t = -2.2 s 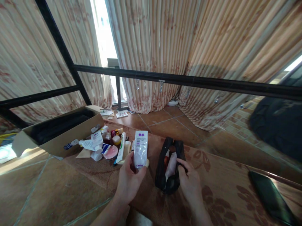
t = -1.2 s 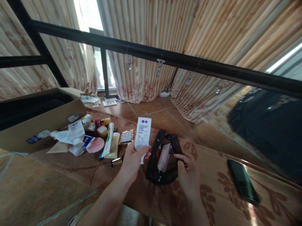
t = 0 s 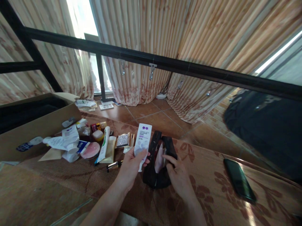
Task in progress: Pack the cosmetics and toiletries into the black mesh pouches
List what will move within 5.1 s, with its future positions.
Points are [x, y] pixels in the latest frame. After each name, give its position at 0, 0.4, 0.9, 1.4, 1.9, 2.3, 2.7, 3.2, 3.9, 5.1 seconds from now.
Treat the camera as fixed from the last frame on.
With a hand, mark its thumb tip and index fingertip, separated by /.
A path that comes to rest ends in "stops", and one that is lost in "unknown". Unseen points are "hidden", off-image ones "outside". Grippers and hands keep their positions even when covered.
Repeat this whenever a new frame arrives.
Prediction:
left hand: [149, 149]/[147, 151] [146, 147]/[146, 150] [142, 144]/[145, 148] [134, 143]/[145, 147] [143, 145]/[147, 146] [143, 145]/[145, 144] [141, 145]/[145, 145] [141, 145]/[145, 145] [138, 144]/[146, 146] [140, 146]/[148, 152]
right hand: [169, 164]/[161, 157] [169, 157]/[165, 153] stops

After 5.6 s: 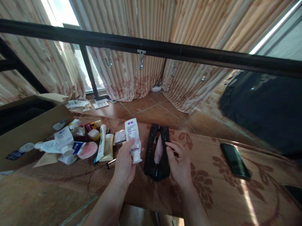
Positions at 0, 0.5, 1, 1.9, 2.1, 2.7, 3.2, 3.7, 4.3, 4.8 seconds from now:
white tube with purple print: [134, 139] [136, 138] [139, 140] [149, 140] [157, 146] [162, 140] [166, 140] [167, 147] [165, 154] [163, 154]
left hand: [137, 139]/[138, 138] [146, 147]/[142, 146] [146, 144]/[144, 143] [159, 156]/[159, 144] [157, 155]/[157, 140] [155, 153]/[155, 141] [156, 154]/[158, 144] [155, 154]/[157, 145] [154, 153]/[157, 145] [150, 152]/[154, 144]
right hand: [170, 148]/[165, 144] [174, 150]/[171, 144] [175, 150]/[170, 144] [174, 150]/[170, 145] [174, 150]/[170, 145] [174, 149]/[169, 145] [170, 149]/[170, 147] [169, 150]/[171, 160] [166, 148]/[167, 155] [169, 150]/[166, 147]

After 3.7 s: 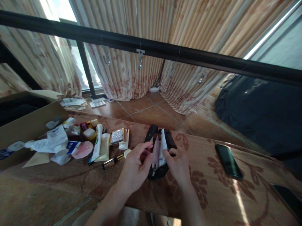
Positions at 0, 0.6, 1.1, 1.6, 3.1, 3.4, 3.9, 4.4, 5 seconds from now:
white tube with purple print: [163, 148] [161, 155] stops
small dark bottle with gold cap: [112, 161] [112, 161] [112, 161] [112, 161] [112, 161] [112, 161] [112, 161] [117, 154] [120, 154]
left hand: [151, 154]/[154, 145] [150, 154]/[154, 145] [147, 152]/[151, 144] [146, 152]/[151, 144] [146, 154]/[150, 146] [145, 154]/[150, 146] [142, 156]/[147, 148] [121, 156]/[122, 156] [119, 159]/[122, 158]
right hand: [166, 151]/[168, 161] [163, 148]/[163, 155] [165, 151]/[163, 148] [166, 147]/[169, 141] [163, 150]/[164, 147] [159, 156]/[162, 148] [159, 163]/[165, 145] [170, 159]/[165, 149] [170, 154]/[166, 151]

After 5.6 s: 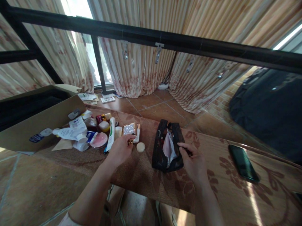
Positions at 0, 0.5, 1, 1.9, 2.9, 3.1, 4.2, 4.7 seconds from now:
left hand: [130, 145]/[136, 139] [135, 142]/[137, 139] [149, 142]/[149, 135] [161, 153]/[166, 141] [160, 153]/[165, 142] [160, 152]/[164, 141] stops
right hand: [181, 148]/[178, 145] [183, 146]/[180, 144] [182, 144]/[182, 141] [181, 146]/[177, 145] [179, 151]/[178, 160] [177, 152]/[179, 161] [177, 152]/[176, 161] [173, 152]/[173, 161]

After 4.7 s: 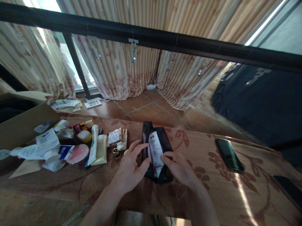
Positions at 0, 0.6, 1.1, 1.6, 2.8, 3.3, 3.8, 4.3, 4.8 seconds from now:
pale pink tube: [150, 153] [149, 151] [146, 147] [147, 152] [147, 151] [146, 150] [149, 155] [148, 152] [148, 152]
blue and black toothbrush: [87, 164] [87, 164] [87, 164] [87, 164] [87, 164] [87, 164] [87, 164] [87, 164] [92, 156]
left hand: [147, 158]/[150, 146] [150, 159]/[151, 147] [145, 154]/[148, 144] [119, 152]/[124, 138] [152, 161]/[151, 143] [149, 160]/[150, 143] [147, 160]/[150, 142] [141, 152]/[140, 140] [84, 156]/[89, 153]
right hand: [162, 156]/[163, 167] [163, 150]/[167, 163] [166, 149]/[165, 147] [170, 148]/[167, 146] [159, 154]/[164, 160] [155, 156]/[159, 157] [163, 154]/[166, 158] [159, 153]/[165, 158] [167, 147]/[168, 148]

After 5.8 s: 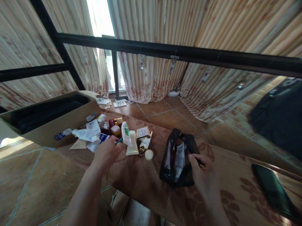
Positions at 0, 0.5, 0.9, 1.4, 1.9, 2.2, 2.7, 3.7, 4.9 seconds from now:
black mesh pouch: [178, 159] [179, 159] [182, 158] stops
blue and black toothbrush: [119, 141] [115, 134] [165, 129] [172, 140] [177, 148] [175, 144] [168, 136] [165, 134] [164, 138]
left hand: [120, 145]/[120, 145] [97, 131]/[99, 129] [148, 142]/[151, 139] [169, 163]/[171, 157] [172, 173]/[172, 166] [170, 168]/[170, 162] [167, 160]/[170, 156] [166, 158]/[168, 155] [163, 148]/[159, 159]
right hand: [191, 156]/[189, 158] [192, 156]/[189, 157] [198, 153]/[198, 150] [207, 153]/[204, 150] [209, 155]/[203, 151] [208, 154]/[202, 151] [206, 154]/[200, 150] [203, 153]/[198, 151] [201, 153]/[195, 150]

